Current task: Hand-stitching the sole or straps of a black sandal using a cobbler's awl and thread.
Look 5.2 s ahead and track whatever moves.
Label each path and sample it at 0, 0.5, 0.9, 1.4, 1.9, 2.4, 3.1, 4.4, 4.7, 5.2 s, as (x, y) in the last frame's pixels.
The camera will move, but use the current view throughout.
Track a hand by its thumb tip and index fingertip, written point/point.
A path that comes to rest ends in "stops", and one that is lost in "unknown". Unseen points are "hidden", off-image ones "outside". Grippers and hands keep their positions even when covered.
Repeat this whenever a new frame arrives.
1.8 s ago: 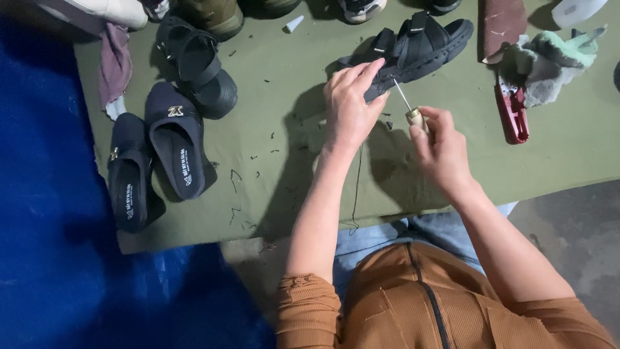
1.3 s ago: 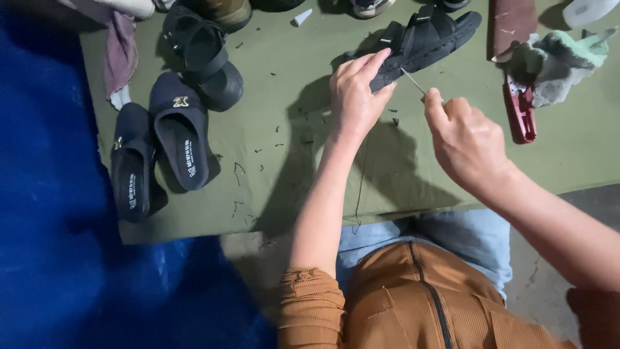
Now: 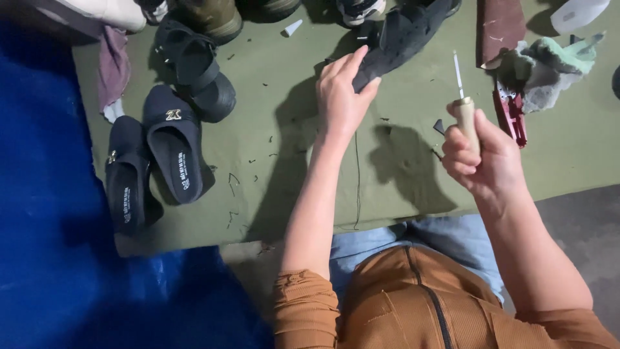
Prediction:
black strappy sandal: (397, 41) (401, 49) (405, 53) (403, 53) (402, 53) (402, 53) (401, 52) (399, 42) stops
wooden-handled awl: (464, 107) (421, 127) (421, 124) (418, 123) (418, 123) (418, 120) (416, 119) (406, 96) (403, 98) (404, 101)
left hand: (374, 79)/(365, 48) (374, 99)/(374, 59) (378, 97)/(376, 64) (378, 95)/(375, 63) (375, 98)/(373, 64) (375, 99)/(375, 64) (370, 98)/(371, 61) stops
right hand: (476, 111)/(455, 109) (432, 133)/(421, 127) (429, 133)/(419, 116) (425, 132)/(416, 114) (423, 133)/(418, 114) (419, 135)/(424, 111) (416, 135)/(423, 109) (412, 113)/(411, 89) (411, 102)/(403, 93) (406, 114)/(409, 94)

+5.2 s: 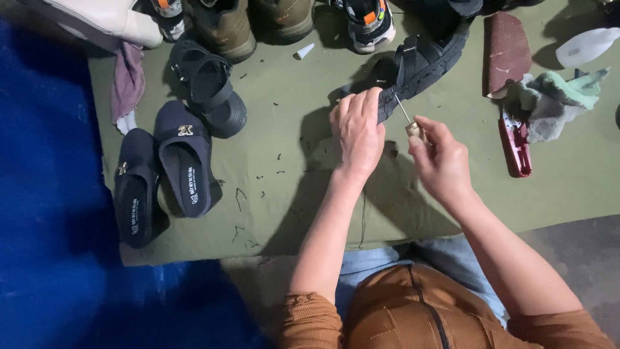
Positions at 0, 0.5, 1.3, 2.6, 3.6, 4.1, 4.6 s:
black strappy sandal: (409, 72) (409, 71) (412, 94) (427, 109) (421, 95) stops
wooden-handled awl: (412, 127) (411, 121) (409, 146) (419, 155) (413, 137) (411, 137) (417, 144)
left hand: (377, 121)/(378, 90) (376, 121)/(377, 90) (372, 130)/(384, 99) (399, 141)/(389, 104) (393, 129)/(386, 97) (393, 130)/(387, 99) (392, 134)/(388, 93)
right hand: (414, 140)/(417, 121) (415, 138)/(417, 114) (411, 154)/(410, 136) (422, 157)/(410, 154) (414, 139)/(402, 139) (409, 147)/(411, 135) (415, 148)/(406, 143)

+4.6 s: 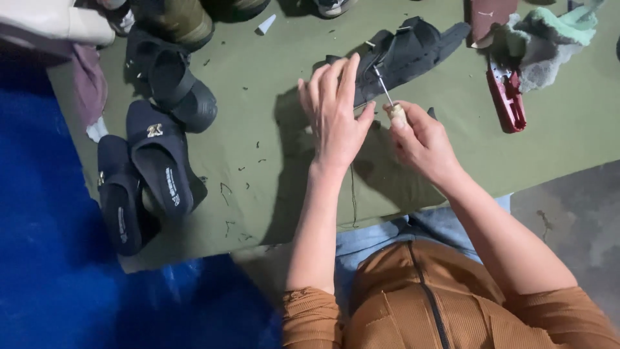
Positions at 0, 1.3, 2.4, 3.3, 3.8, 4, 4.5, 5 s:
black thread: (354, 196) (352, 183) hidden hidden hidden hidden (303, 175) (292, 128)
left hand: (370, 105)/(356, 59) (345, 123)/(353, 114) (357, 51)/(373, 66) (350, 66)/(363, 70) (338, 77)/(346, 86) (335, 135)/(343, 172) (356, 88)/(362, 64) (350, 82)/(356, 95)
right hand: (394, 117)/(385, 112) (397, 134)/(388, 119) (397, 131)/(388, 119) (397, 130)/(388, 117) (396, 129)/(387, 116) (396, 129)/(387, 116) (392, 123)/(385, 118) (390, 127)/(381, 119)

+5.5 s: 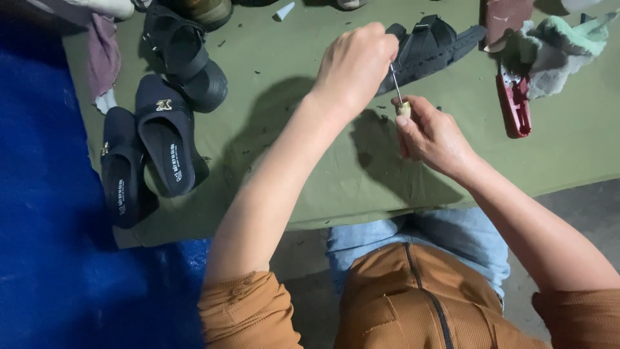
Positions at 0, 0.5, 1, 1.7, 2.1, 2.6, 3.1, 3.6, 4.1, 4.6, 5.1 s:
black thread: (331, 97) (357, 83) (381, 70) (316, 144) (317, 140) (323, 133) (327, 127) (332, 122) stops
left hand: (371, 53)/(375, 65) (382, 42)/(393, 53) (372, 41)/(380, 58) (367, 60)/(376, 78) (399, 52)/(401, 55) (354, 68)/(361, 77) (377, 50)/(382, 46) (378, 38)/(395, 48) (391, 50)/(395, 51) (384, 61)/(389, 59) (381, 54)/(387, 59)

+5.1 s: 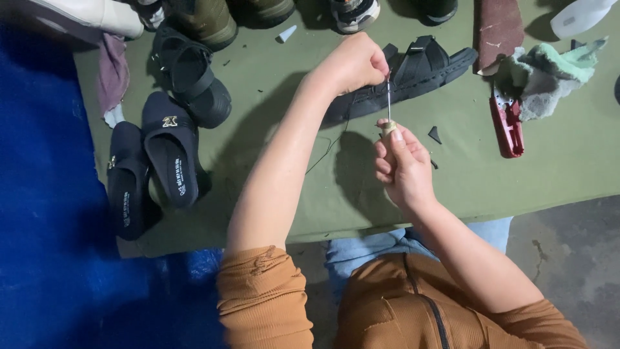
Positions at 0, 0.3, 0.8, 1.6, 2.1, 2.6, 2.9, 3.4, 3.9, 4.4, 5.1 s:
wooden-handled awl: (389, 127) (388, 126) (389, 122) (390, 125) (391, 127) (392, 127) (392, 128) (394, 128) (397, 129) (402, 133) (400, 133)
black thread: (331, 143) (329, 146) (317, 161) (371, 105) (372, 107) (376, 115) (378, 114) (382, 118) (388, 134) (394, 146) (334, 183)
left hand: (377, 78)/(383, 82) (356, 72)/(374, 84) (356, 88)/(367, 95) (355, 125)/(363, 117) (356, 129)/(362, 121) (362, 137)/(367, 128) (364, 138)/(370, 129) (372, 144)/(378, 135) (386, 155)/(389, 148) (392, 161)/(394, 154) (403, 181)/(406, 184)
right hand: (395, 129)/(379, 124) (395, 127)/(378, 121) (395, 125)/(379, 117) (397, 127)/(381, 119) (397, 130)/(381, 120) (399, 129)/(384, 119) (399, 130)/(384, 120) (403, 130)/(387, 120) (405, 132)/(396, 119) (412, 137)/(412, 139) (399, 151)/(401, 149)

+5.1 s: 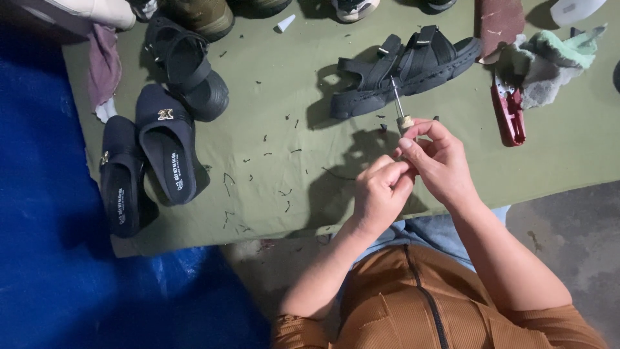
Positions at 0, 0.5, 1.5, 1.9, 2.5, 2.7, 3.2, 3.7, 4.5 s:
black thread: (337, 174) (338, 178) (397, 190) stops
left hand: (408, 171)/(411, 174) (404, 180)/(411, 177) (381, 114)/(387, 107) (381, 115)/(388, 107) (379, 110)/(386, 104) (384, 111)/(388, 100) (397, 117)/(382, 84) (396, 118)/(401, 105) (399, 112)/(407, 112)

